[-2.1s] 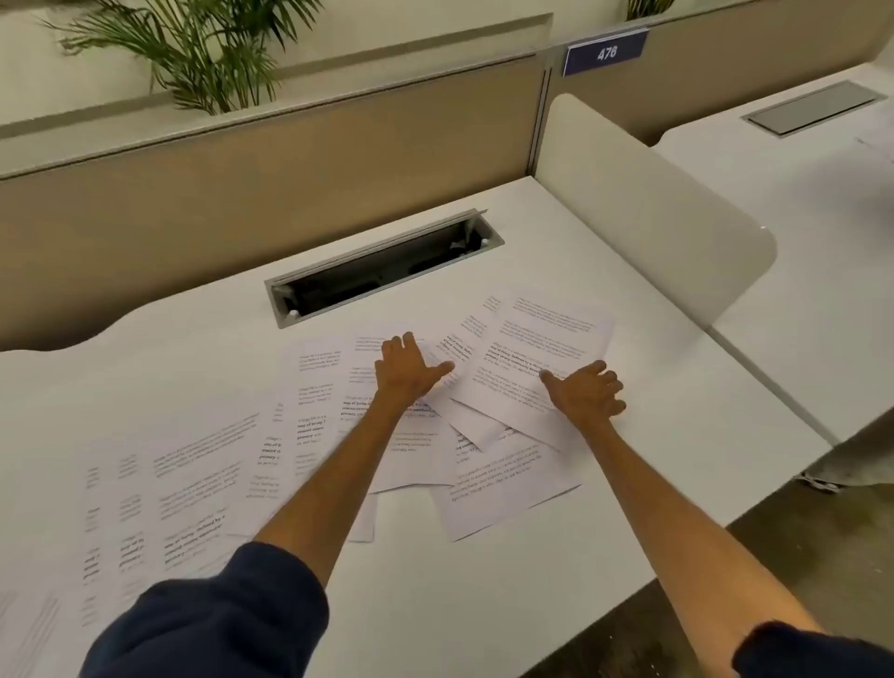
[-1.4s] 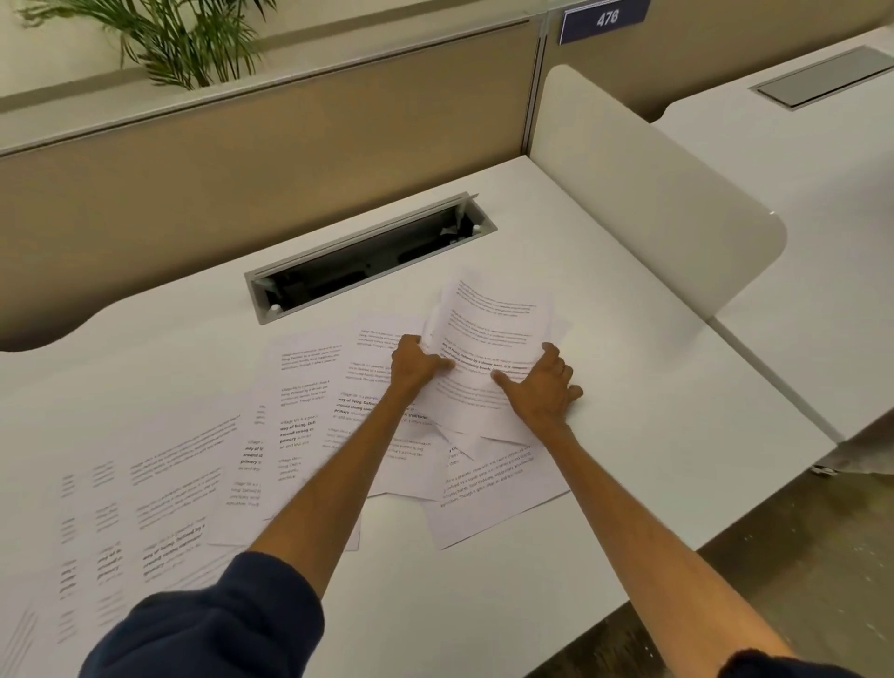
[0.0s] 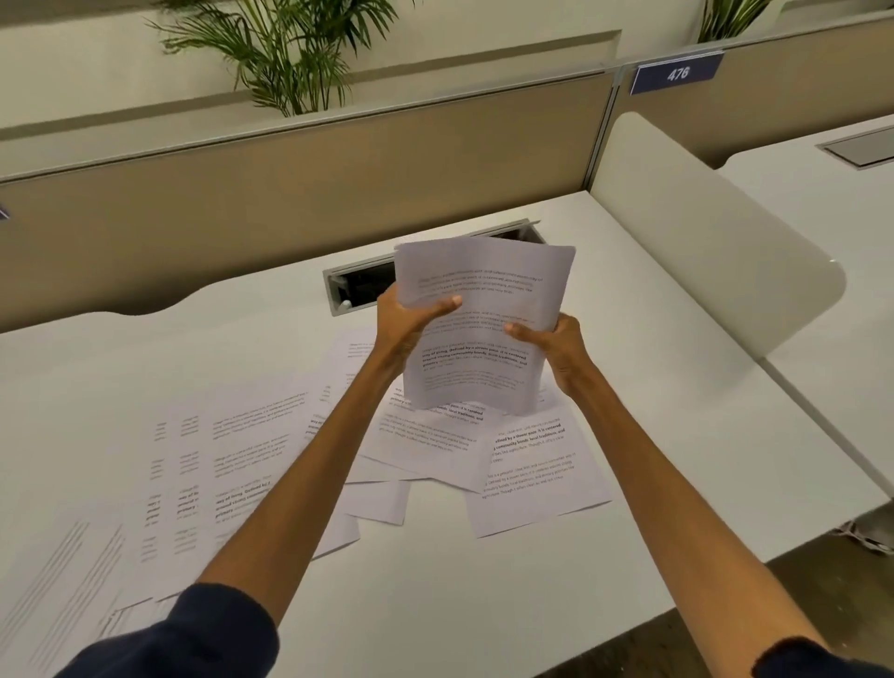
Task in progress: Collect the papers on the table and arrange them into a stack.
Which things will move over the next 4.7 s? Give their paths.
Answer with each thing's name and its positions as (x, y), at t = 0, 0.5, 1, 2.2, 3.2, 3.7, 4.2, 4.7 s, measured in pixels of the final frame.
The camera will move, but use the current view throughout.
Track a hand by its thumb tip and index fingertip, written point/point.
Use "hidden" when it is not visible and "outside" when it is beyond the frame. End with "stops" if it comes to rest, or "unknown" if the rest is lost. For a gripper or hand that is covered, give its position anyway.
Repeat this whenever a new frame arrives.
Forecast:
stack of printed papers: (478, 326) (412, 367) (377, 431) (371, 432) (356, 438) (335, 410) (302, 411) (294, 393)
printed paper sheet: (538, 464) (538, 464) (513, 451) (473, 402) (406, 457) hidden hidden hidden
printed paper sheet: (433, 431) (450, 411) (467, 392) (476, 372) hidden hidden hidden hidden
left hand: (455, 300)/(441, 281) (392, 353)/(379, 334) (356, 422)/(348, 403) (348, 423)/(339, 406) (329, 435)/(325, 423) (304, 422)/(299, 400) (255, 377)/(250, 358) (262, 407)/(247, 388)
right hand: (504, 330)/(512, 315) (487, 349)/(494, 345) (471, 416)/(544, 386) (505, 375)/(535, 351) (434, 390)/(442, 391) (374, 389)/(387, 379) (325, 384)/(333, 351) (331, 376)/(336, 364)

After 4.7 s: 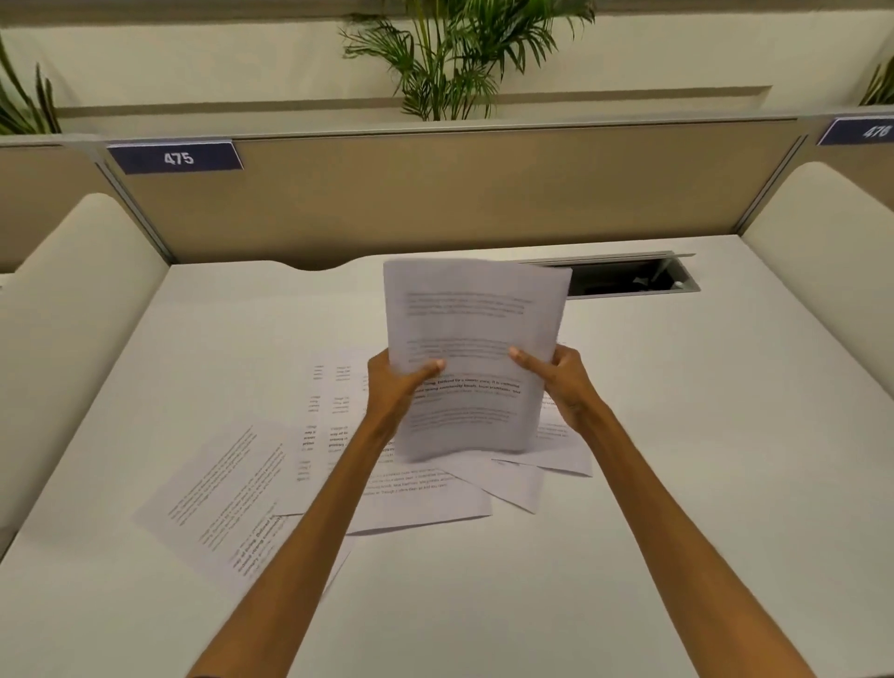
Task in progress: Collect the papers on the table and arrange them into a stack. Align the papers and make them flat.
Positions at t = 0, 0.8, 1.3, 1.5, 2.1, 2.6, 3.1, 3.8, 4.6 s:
stack of printed papers: (472, 361) (378, 426) (378, 432) (389, 436) (394, 438) (410, 432) (406, 309) (416, 363) (295, 430)
printed paper sheets: (556, 436) (512, 402) (505, 382) (499, 325) (463, 293) (410, 426) hidden hidden hidden
printed paper sheets: (384, 450) (384, 450) (384, 450) (384, 450) (384, 450) (384, 450) (384, 450) (384, 450) (415, 433)
left hand: (443, 366)/(432, 347) (359, 426)/(346, 406) (358, 429)/(345, 411) (353, 405)/(349, 412) (316, 385)/(360, 407) (390, 428)/(378, 409) (361, 328)/(353, 302) (383, 358)/(369, 336) (269, 426)/(257, 410)
right hand: (512, 353)/(510, 344) (526, 426)/(568, 408) (519, 397)/(556, 374) (504, 340)/(535, 316) (479, 327)/(500, 305) (466, 410)/(475, 393) (449, 337)/(453, 313) (437, 360)/(444, 339) (412, 431)/(470, 397)

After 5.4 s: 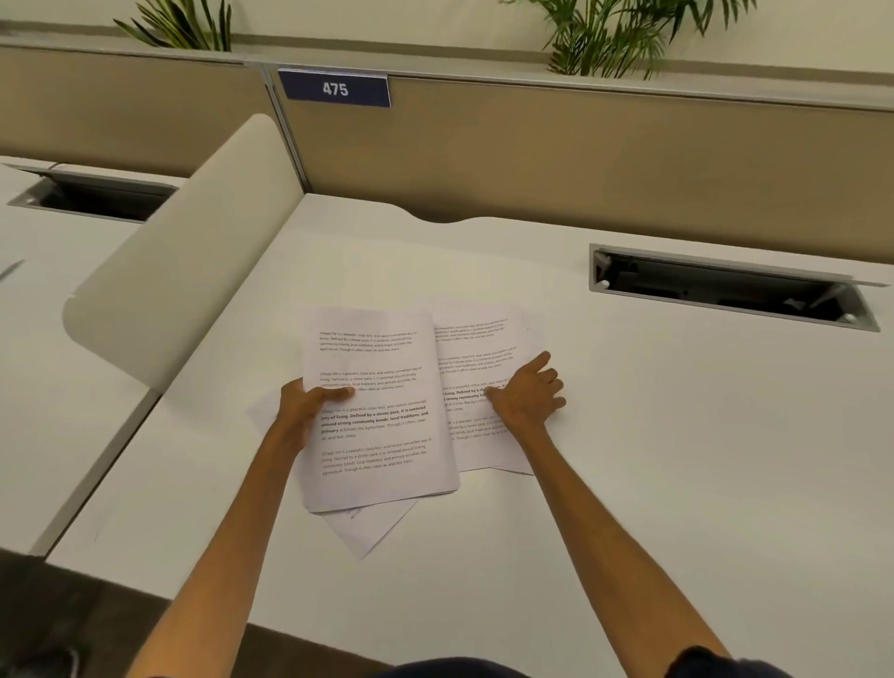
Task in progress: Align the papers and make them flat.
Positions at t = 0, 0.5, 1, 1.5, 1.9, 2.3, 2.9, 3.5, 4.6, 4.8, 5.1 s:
stack of printed papers: (374, 407) (398, 409) (426, 420) (461, 391) (486, 322) (488, 347) (488, 344) (361, 333) (336, 346) stops
printed paper sheets: (482, 389) (506, 358) (515, 334) (461, 386) hidden hidden hidden hidden hidden hidden hidden
printed paper sheet: (356, 520) (356, 520) (356, 520) (356, 520) (356, 520) (356, 520) (356, 520) (356, 520) (322, 528) (324, 526) (335, 531)
left hand: (354, 398)/(346, 379) (376, 396)/(368, 379) (372, 346)/(414, 368) (440, 381)/(433, 366) (450, 294)/(439, 270) (466, 305)/(446, 281) (463, 354)/(453, 334) (347, 348)/(332, 330) (319, 359)/(306, 338) stops
right hand: (486, 392)/(549, 359) (541, 349)/(566, 330) (548, 335)/(573, 321) (510, 380)/(533, 369) (530, 311)/(533, 289) (515, 347)/(525, 321) (508, 369)/(520, 351) (475, 403)/(532, 378) (432, 441)/(436, 429) (440, 438)/(436, 430) (444, 438)/(442, 440)

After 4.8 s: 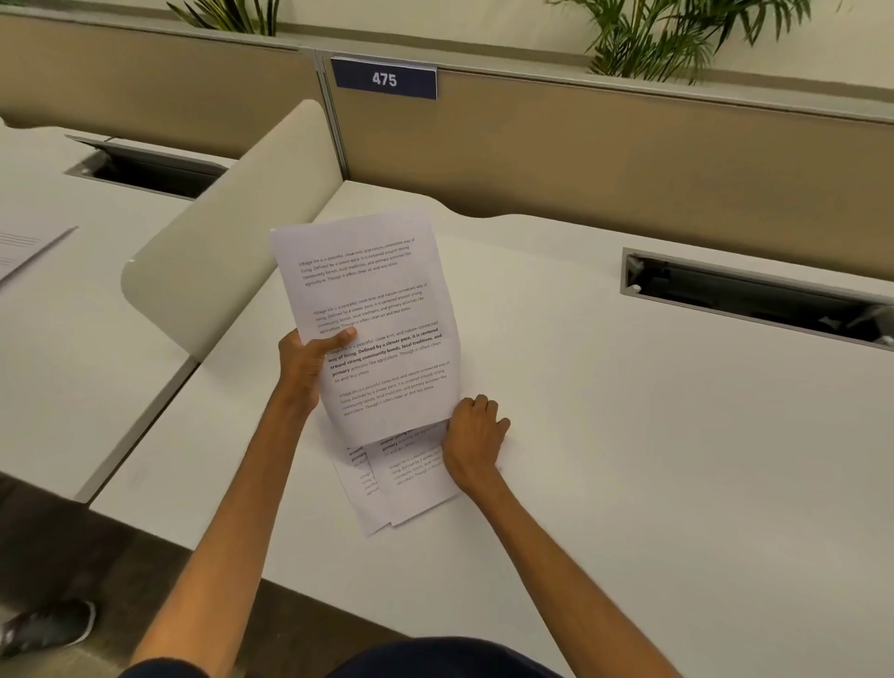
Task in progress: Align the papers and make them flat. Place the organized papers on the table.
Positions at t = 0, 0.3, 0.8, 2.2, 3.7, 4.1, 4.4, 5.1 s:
stack of printed papers: (373, 328) (370, 328) (400, 353) (514, 326) (525, 354) (523, 367) (492, 325) (523, 359)
printed paper sheet: (391, 472) (407, 475) (535, 348) hidden hidden hidden hidden hidden
left hand: (357, 338)/(345, 316) (351, 338)/(340, 316) (378, 354)/(371, 332) (467, 323)/(463, 301) (474, 327)/(482, 314) (494, 367)/(488, 337) (464, 338)/(454, 321) (450, 350)/(446, 334)
right hand: (465, 425)/(461, 417) (469, 425)/(467, 426) (563, 357)/(564, 354) (553, 341)/(555, 313) (561, 374)/(564, 329) (541, 408)/(548, 374) (578, 390)/(575, 376) (588, 376)/(597, 361)

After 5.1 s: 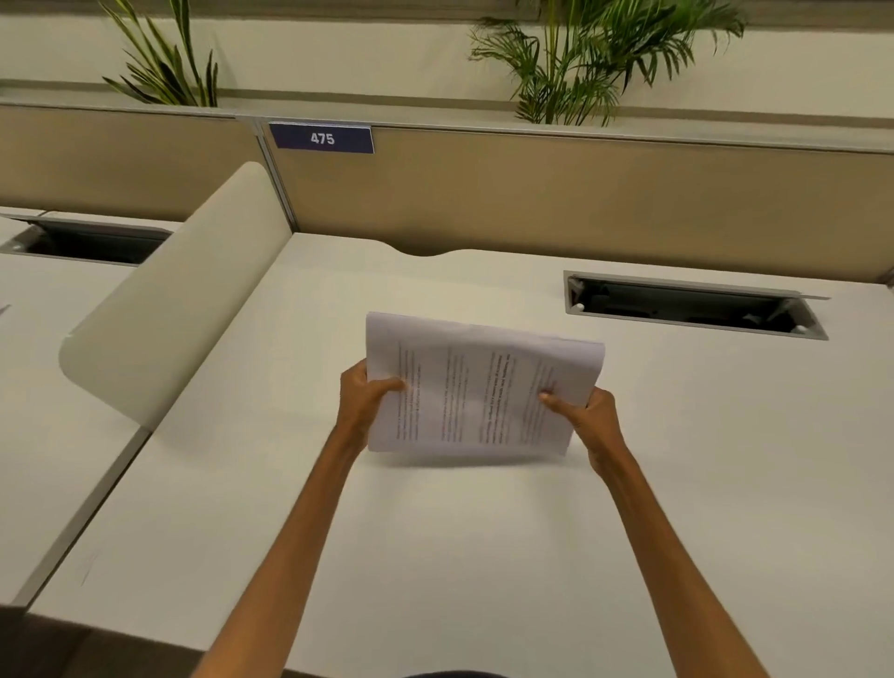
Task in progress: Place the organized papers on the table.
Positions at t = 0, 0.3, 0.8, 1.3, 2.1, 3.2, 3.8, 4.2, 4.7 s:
stack of printed papers: (478, 387) (485, 381) (488, 383) (484, 383) (522, 364) (496, 367) (479, 359) (474, 403) (480, 430)
left hand: (406, 387)/(402, 372) (410, 381)/(405, 361) (424, 384)/(411, 367) (425, 394)/(419, 380) (430, 412)/(426, 389) (456, 394)/(449, 373) (437, 386)/(430, 357) (415, 395)/(413, 375) (417, 430)/(421, 413)
right hand: (541, 395)/(547, 380) (548, 393)/(562, 376) (546, 399)/(560, 383) (543, 401)/(552, 387) (545, 380)/(551, 368) (520, 419)/(523, 405) (528, 396)/(532, 379) (531, 414)/(534, 397) (536, 431)/(539, 424)

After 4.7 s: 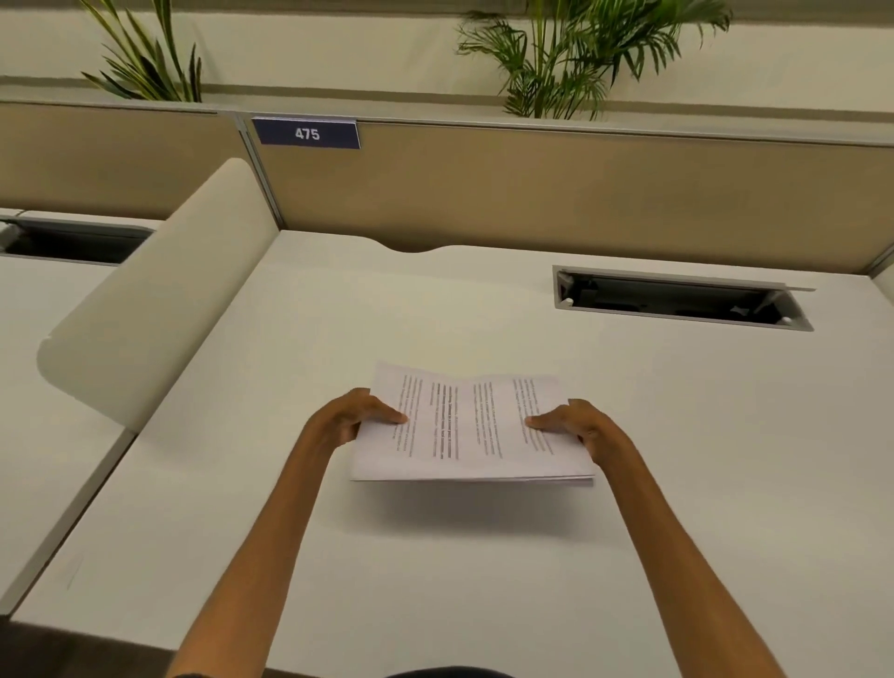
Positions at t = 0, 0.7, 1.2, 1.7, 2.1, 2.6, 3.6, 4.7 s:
stack of printed papers: (469, 426) (473, 377) (470, 382) (473, 384) (484, 351) (478, 363) (468, 368) (462, 380)
left hand: (406, 427)/(411, 410) (412, 379)/(398, 358) (416, 393)/(403, 369) (418, 406)/(406, 383) (455, 416)/(448, 395) (428, 391)/(423, 372) (406, 275)/(411, 297) (391, 373)/(399, 392)
right hand: (525, 426)/(529, 419) (528, 398)/(543, 377) (523, 406)/(537, 383) (534, 404)/(543, 389) (522, 380)/(523, 367) (520, 376)/(522, 370) (571, 287)/(547, 305) (528, 380)/(518, 402)

